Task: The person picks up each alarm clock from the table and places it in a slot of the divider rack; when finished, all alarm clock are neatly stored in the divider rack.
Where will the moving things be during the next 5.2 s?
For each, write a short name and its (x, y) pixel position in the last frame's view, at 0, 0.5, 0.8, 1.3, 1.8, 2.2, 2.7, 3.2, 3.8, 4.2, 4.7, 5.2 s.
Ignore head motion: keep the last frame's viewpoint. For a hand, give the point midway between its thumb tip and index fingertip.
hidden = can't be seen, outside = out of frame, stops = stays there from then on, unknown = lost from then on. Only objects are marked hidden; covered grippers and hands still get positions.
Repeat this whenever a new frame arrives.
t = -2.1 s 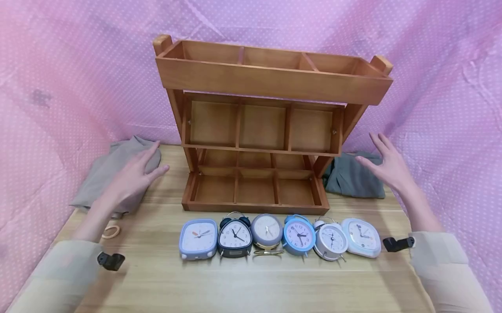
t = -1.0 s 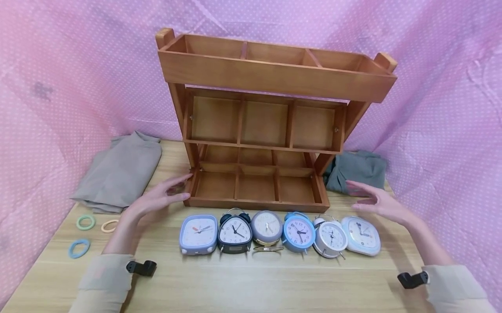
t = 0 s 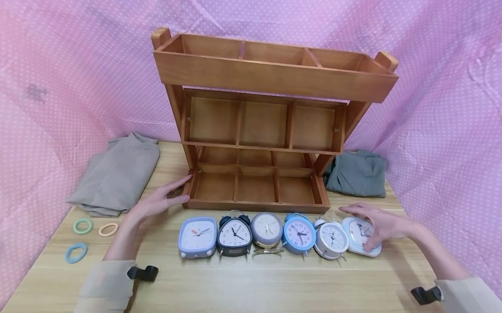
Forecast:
pale blue-white rounded square alarm clock: (362, 237) (362, 237) (361, 236) (360, 234) (359, 234) (359, 228) (356, 207) (317, 195) (268, 184) (243, 180) (221, 177) (212, 181)
right hand: (354, 232) (355, 237) (356, 240) (356, 240) (357, 239) (359, 232) (354, 211) (316, 199) (265, 186) (239, 181) (217, 178) (208, 181)

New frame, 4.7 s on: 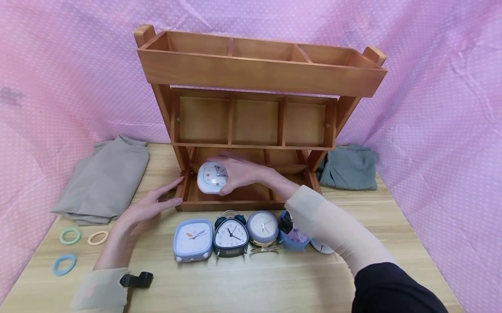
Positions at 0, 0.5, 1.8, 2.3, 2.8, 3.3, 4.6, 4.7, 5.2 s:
pale blue-white rounded square alarm clock: (213, 178) (205, 182) (205, 186) (206, 187) stops
right hand: (209, 179) (200, 183) (200, 186) (200, 187) (201, 188) (202, 189) (221, 181) (231, 181) (281, 190)

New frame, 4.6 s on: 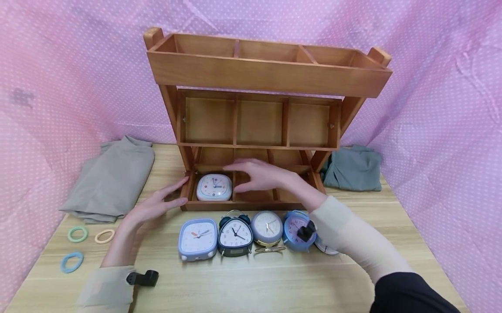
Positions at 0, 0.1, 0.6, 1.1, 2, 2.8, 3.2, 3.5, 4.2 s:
white twin-bell alarm clock: (326, 248) (326, 248) (326, 248) (326, 248) (331, 237) (330, 236) (331, 236) (335, 231) (296, 195)
right hand: (226, 181) (235, 181) (285, 190) (316, 208) (325, 235) (325, 239) (324, 237) (329, 233) (290, 193)

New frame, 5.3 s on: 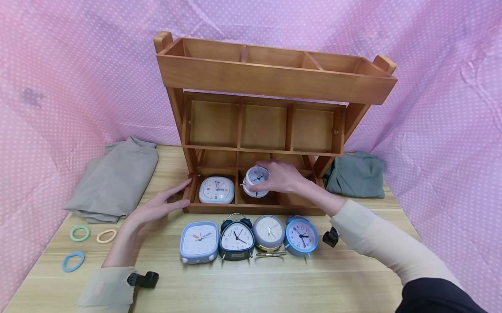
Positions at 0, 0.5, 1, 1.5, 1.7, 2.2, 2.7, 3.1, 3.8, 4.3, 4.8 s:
right hand: (250, 178) (248, 181) (248, 184) (249, 188) (249, 190) (249, 189) (249, 188) (250, 186) (253, 179) (272, 192) (289, 225)

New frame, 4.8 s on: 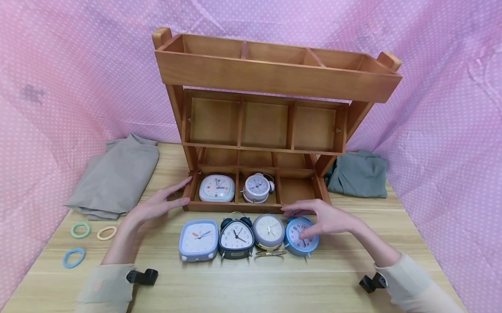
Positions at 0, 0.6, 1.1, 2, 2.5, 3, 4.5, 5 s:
bright blue round alarm clock: (302, 236) (302, 236) (301, 236) (302, 237) (309, 230) (307, 198) (300, 188) (298, 189)
right hand: (289, 225) (300, 238) (299, 240) (300, 241) (308, 232) (305, 200) (297, 188) (297, 190)

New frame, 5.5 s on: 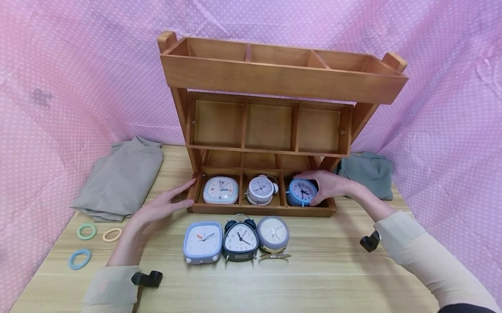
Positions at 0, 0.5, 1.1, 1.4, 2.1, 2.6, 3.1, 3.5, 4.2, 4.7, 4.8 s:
lavender round alarm clock with gold stand: (273, 234) (273, 234) (273, 234) (273, 234) (273, 234) (273, 233) (273, 233) (272, 233) (278, 232) (308, 195) (317, 181)
right hand: (300, 193) (300, 194) (296, 186) (286, 192) (266, 230) (267, 236) (267, 237) (267, 238) (273, 235) (303, 200) (313, 186)

